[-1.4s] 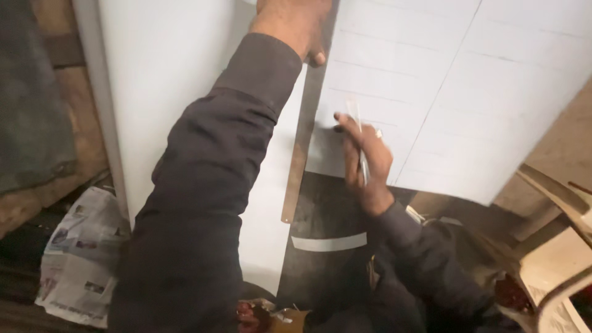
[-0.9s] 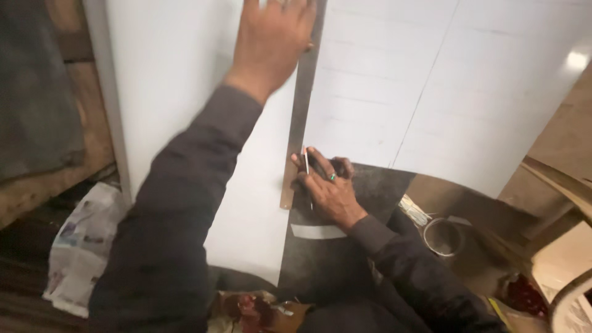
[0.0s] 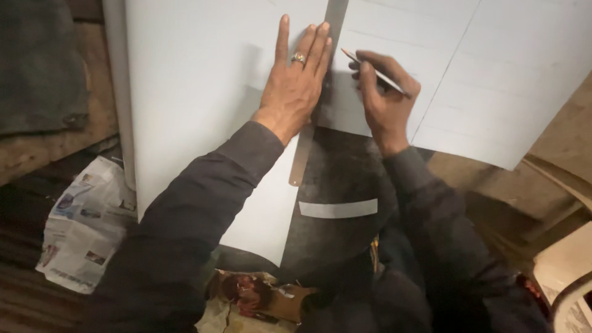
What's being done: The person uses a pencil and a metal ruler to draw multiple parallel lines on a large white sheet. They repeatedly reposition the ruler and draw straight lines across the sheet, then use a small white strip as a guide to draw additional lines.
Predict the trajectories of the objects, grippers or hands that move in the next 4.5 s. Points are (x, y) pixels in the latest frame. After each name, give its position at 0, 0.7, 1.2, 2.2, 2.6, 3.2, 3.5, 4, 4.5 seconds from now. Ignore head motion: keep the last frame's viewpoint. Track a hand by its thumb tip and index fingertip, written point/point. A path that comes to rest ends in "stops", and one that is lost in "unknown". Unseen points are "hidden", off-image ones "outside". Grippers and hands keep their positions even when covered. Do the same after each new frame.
long metal ruler: (323, 79) (322, 96) (323, 86) (333, 24) (276, 124) (259, 148) (283, 168) (292, 174) (289, 171)
pencil: (375, 73) (353, 133) (374, 192) (502, 279) (518, 301) (381, 208) (355, 225) (362, 209) (319, 220)
left hand: (306, 97)/(331, 35) (310, 94)/(332, 40) (304, 118)/(328, 38) (302, 163)/(292, 156) (273, 235)/(266, 225) (282, 252)/(272, 246) (295, 263)/(297, 252) (317, 269)/(297, 261) (338, 237)/(321, 231)
right hand: (366, 65)/(361, 57) (341, 119)/(340, 118) (368, 189)/(361, 176) (487, 273)/(487, 259) (505, 291)/(508, 274) (379, 220)/(385, 215) (356, 233)/(355, 229) (356, 219)/(361, 207) (499, 180)/(490, 167)

